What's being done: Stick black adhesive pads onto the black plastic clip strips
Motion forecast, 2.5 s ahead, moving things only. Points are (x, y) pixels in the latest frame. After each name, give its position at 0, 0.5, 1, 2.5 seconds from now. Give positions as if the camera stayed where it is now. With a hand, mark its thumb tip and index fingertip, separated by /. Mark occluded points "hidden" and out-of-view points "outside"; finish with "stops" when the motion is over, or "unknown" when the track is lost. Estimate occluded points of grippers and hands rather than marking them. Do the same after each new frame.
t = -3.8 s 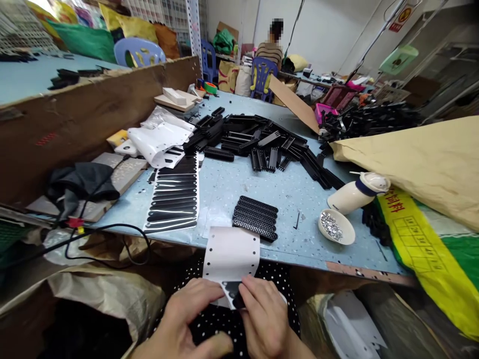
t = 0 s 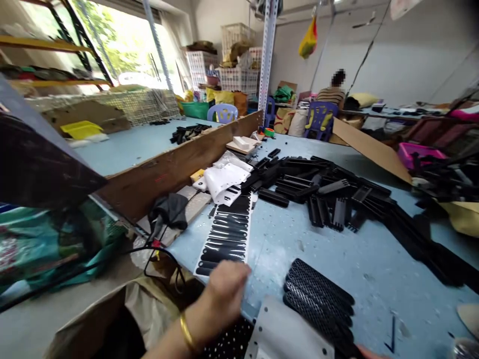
black plastic clip strip: hidden hidden (361, 355) (370, 349)
left hand: (230, 261)/(241, 257) (207, 215)/(206, 209) (278, 227)/(275, 230) (291, 319)/(291, 330)

